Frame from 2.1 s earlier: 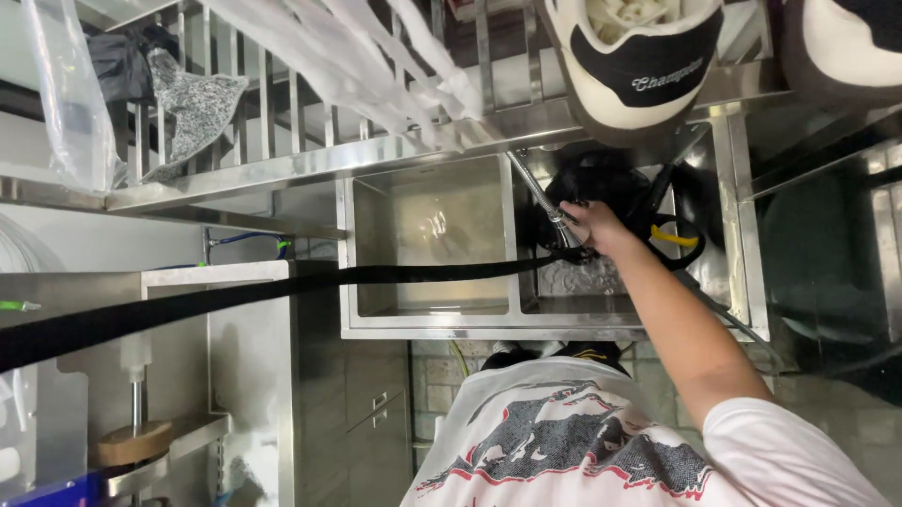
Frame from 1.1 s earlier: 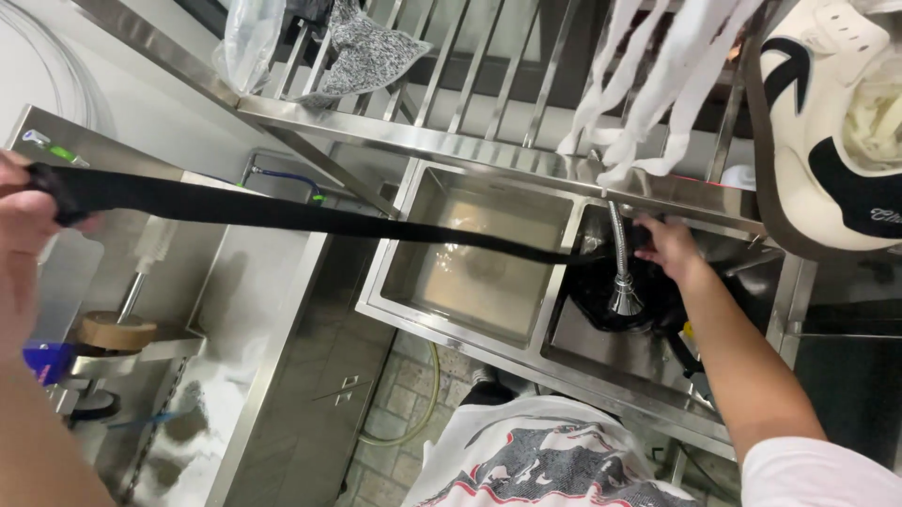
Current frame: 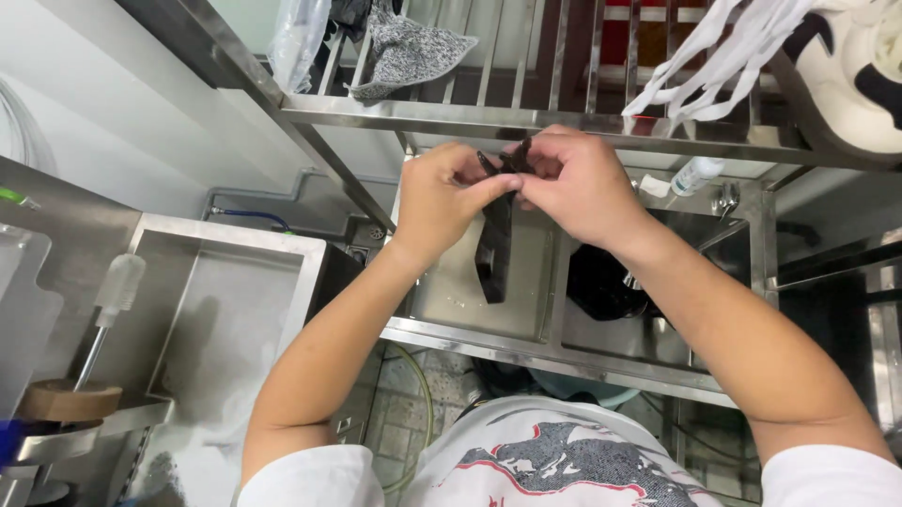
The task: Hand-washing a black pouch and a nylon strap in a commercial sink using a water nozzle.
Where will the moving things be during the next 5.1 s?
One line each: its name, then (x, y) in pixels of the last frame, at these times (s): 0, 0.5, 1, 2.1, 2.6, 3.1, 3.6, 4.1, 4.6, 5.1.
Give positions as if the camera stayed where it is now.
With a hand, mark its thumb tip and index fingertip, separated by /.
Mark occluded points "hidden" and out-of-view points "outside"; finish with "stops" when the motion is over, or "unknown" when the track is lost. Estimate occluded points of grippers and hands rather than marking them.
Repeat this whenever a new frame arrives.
black nylon strap with clips: (495, 225) (466, 204) (335, 136) (504, 18) (582, 3) stops
black pouch: (603, 284) (603, 284) (603, 284) (603, 284) (603, 284) (603, 284) (669, 281) (689, 305) (622, 290) (617, 285)
left hand: (512, 180)/(476, 179) (485, 109)/(463, 97) unknown
right hand: (516, 180)/(516, 158) (466, 170)/(468, 132) (408, 185)/(405, 195) outside (670, 290)/(673, 283) (623, 305)/(623, 313) (659, 300)/(660, 304) (699, 319)/(717, 337) (689, 274)/(707, 280) (750, 243)/(759, 229)

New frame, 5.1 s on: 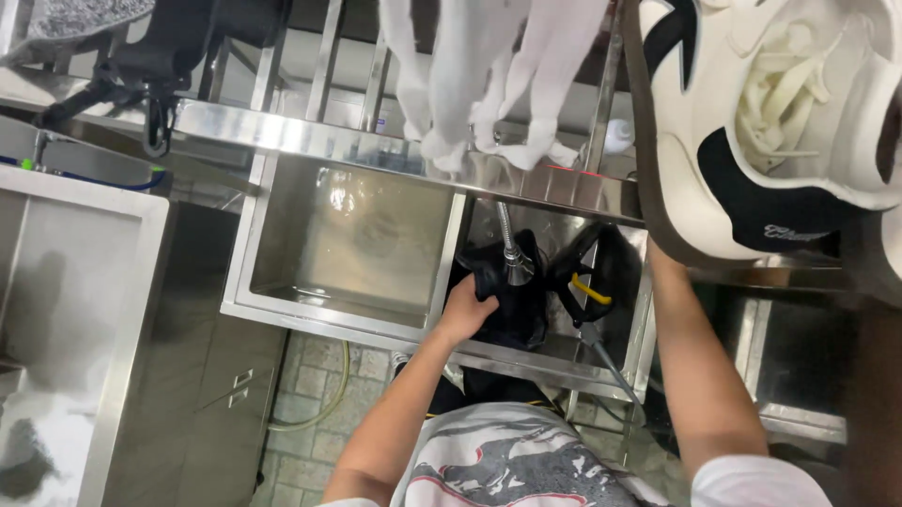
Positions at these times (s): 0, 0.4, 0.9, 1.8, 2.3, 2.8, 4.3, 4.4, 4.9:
black pouch: (505, 289) (538, 337) (539, 378) (596, 425) (590, 384) (535, 355) (506, 309) (511, 308) (503, 307)
chrome spray nozzle on hose: hidden (660, 346) outside (673, 388) (666, 358) (608, 348) (525, 340) (509, 343) (526, 337)
flexible chrome faucet spout: (507, 237) (507, 237) (507, 237) (554, 261) (409, 241) (392, 285) stops
left hand: (496, 300)/(496, 279) (501, 308)/(508, 284) (507, 342)/(504, 319) (545, 341)/(518, 305) (410, 249)/(406, 243) (487, 283)/(474, 282) (473, 259)/(471, 256) (474, 257)/(472, 254) (474, 252)/(465, 260)
right hand: (652, 209)/(661, 193) (643, 343)/(662, 334) outside (653, 381)/(673, 383) (640, 348)/(653, 348) (585, 346)/(600, 344) (522, 334)/(530, 340) (518, 336)/(526, 339) (523, 331)/(536, 331)

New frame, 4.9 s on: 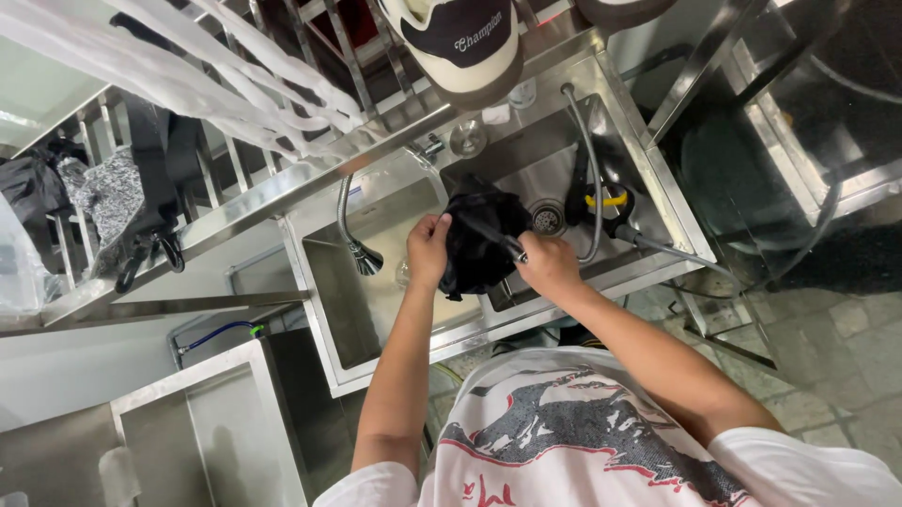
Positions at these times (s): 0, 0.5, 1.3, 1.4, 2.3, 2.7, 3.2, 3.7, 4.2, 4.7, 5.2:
black pouch: (479, 237) (474, 230) (466, 244) (470, 252) (476, 216) (485, 203) (506, 204) (481, 200) (462, 197) (482, 208) (503, 210)
chrome spray nozzle on hose: (520, 255) (503, 259) hidden hidden hidden hidden hidden (533, 222) (533, 210) (508, 194) (515, 187)
left hand: (446, 216)/(447, 226) (438, 212)/(443, 209) (476, 252)/(472, 241) (486, 262)/(481, 249) (434, 230)/(422, 193) (427, 181)/(429, 164) (456, 175)/(452, 163) (403, 173)/(399, 161) (382, 170)/(394, 160) (422, 163)/(410, 151) (472, 206)/(482, 181)
right hand: (516, 251)/(524, 244) (504, 255)/(510, 252) (479, 262)/(486, 257) (480, 254)/(485, 251) (498, 229)/(496, 212) (492, 217)/(489, 192) (477, 201)/(465, 171) (513, 222)/(508, 190) (538, 210)/(536, 195) (517, 192)/(513, 184) (529, 187)/(523, 178)

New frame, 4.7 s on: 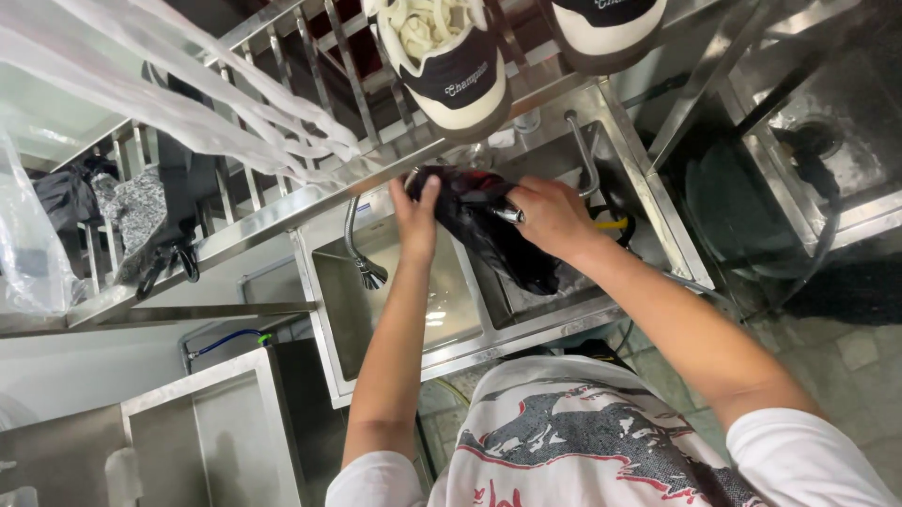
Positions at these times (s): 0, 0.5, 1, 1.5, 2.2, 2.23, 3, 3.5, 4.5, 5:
black pouch: (486, 225) (506, 228) (517, 230) (484, 228) (476, 261) (475, 262) (457, 261) (469, 239) (461, 281) (484, 271)
chrome spray nozzle on hose: (510, 213) (517, 206) (532, 207) (530, 249) (531, 284) (535, 284) (523, 276) (500, 268) (489, 267) (505, 263)
left hand: (430, 181)/(419, 170) (476, 224)/(486, 199) (474, 226)/(487, 184) (463, 233)/(457, 194) (451, 279)/(442, 239) (451, 282)/(441, 241) (449, 284)/(440, 245) (453, 264)/(456, 221) (441, 304)/(428, 297) (474, 268)/(474, 266)
right hand: (520, 212)/(516, 203) (531, 207)/(526, 198) (535, 195)/(535, 188) (544, 240)/(545, 239) (547, 281)/(542, 277) (551, 281)/(546, 277) (532, 272)/(532, 271) (507, 256)/(508, 255) (499, 270)/(496, 265) (501, 271)/(511, 264)

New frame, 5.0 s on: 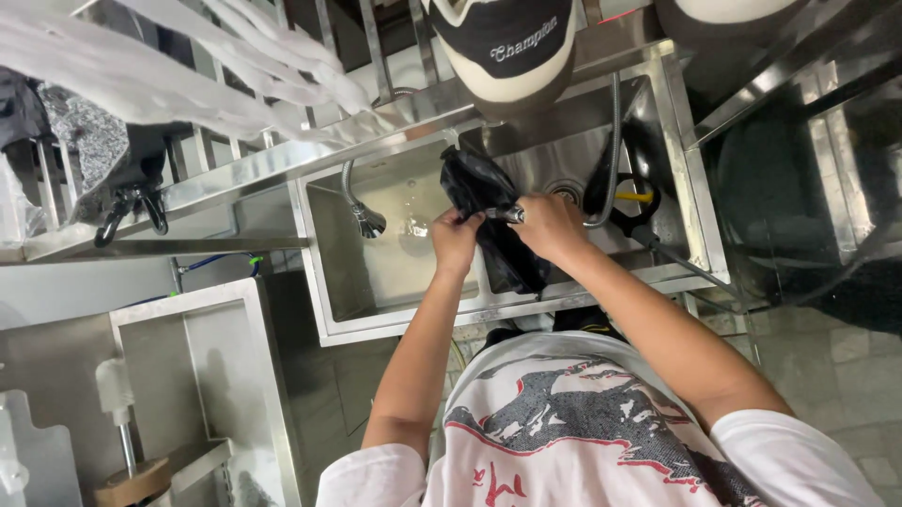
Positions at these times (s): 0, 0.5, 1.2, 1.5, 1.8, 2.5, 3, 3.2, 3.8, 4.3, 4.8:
black pouch: (490, 218) (493, 195) (482, 209) (488, 200) (487, 198) (489, 195) (488, 200) (476, 192) (470, 193) (470, 198) (472, 187)
chrome spray nozzle on hose: (514, 214) (511, 203) (523, 183) (536, 182) (509, 192) (543, 201) (522, 186) (514, 191) (495, 181) (477, 180) (480, 183)
left hand: (481, 214)/(480, 212) (484, 228)/(488, 216) (428, 235)/(422, 219) (441, 226)/(455, 199) (456, 215)/(456, 174) (456, 212)/(443, 173) (453, 214)/(441, 174) (444, 211)/(432, 168) (442, 210)/(428, 166) (433, 205)/(429, 158) (434, 193)/(447, 142)
right hand: (510, 222)/(521, 216) (487, 214)/(510, 211) (519, 194)/(526, 177) (531, 194)/(544, 184) (519, 192)/(525, 189) (544, 202)/(557, 189) (525, 188)/(539, 175) (519, 186)/(530, 173) (497, 178)/(512, 173) (477, 184)/(493, 174) (484, 180)/(492, 173)

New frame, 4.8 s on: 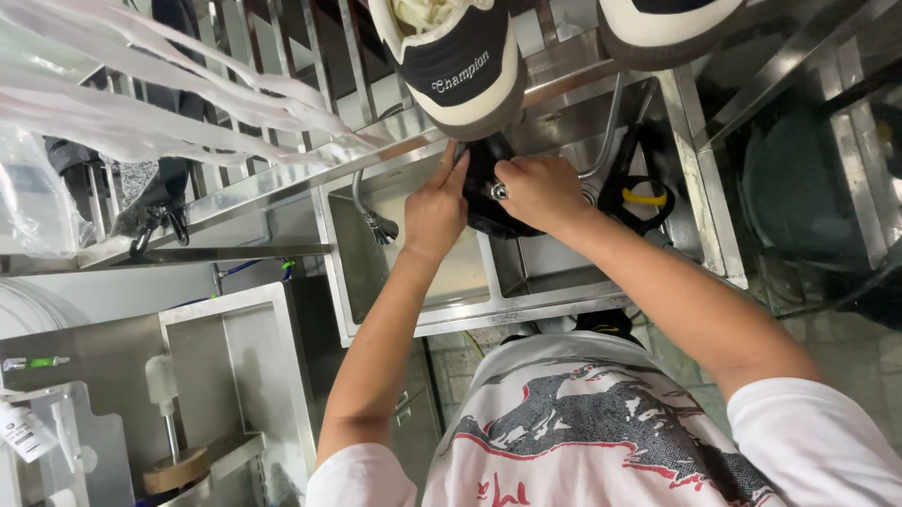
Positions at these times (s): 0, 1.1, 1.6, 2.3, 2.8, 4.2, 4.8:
black pouch: (490, 194) (481, 194) (478, 194) (550, 205) (541, 198) (508, 189) (532, 199)
chrome spray nozzle on hose: (499, 190) (481, 193) (484, 180) (540, 220) (581, 221) (574, 201) (552, 207)
left hand: (454, 200)/(465, 151) (472, 216)/(459, 170) (460, 228)/(433, 200) (538, 172)/(534, 184) (507, 188)/(496, 195) (469, 209)/(468, 204) (503, 184)/(496, 195)
right hand: (503, 187)/(511, 180) (483, 192)/(485, 185) (488, 182)/(488, 174) (545, 217)/(557, 215) (600, 225)/(600, 217) (566, 213)/(581, 209) (559, 206)/(571, 197)

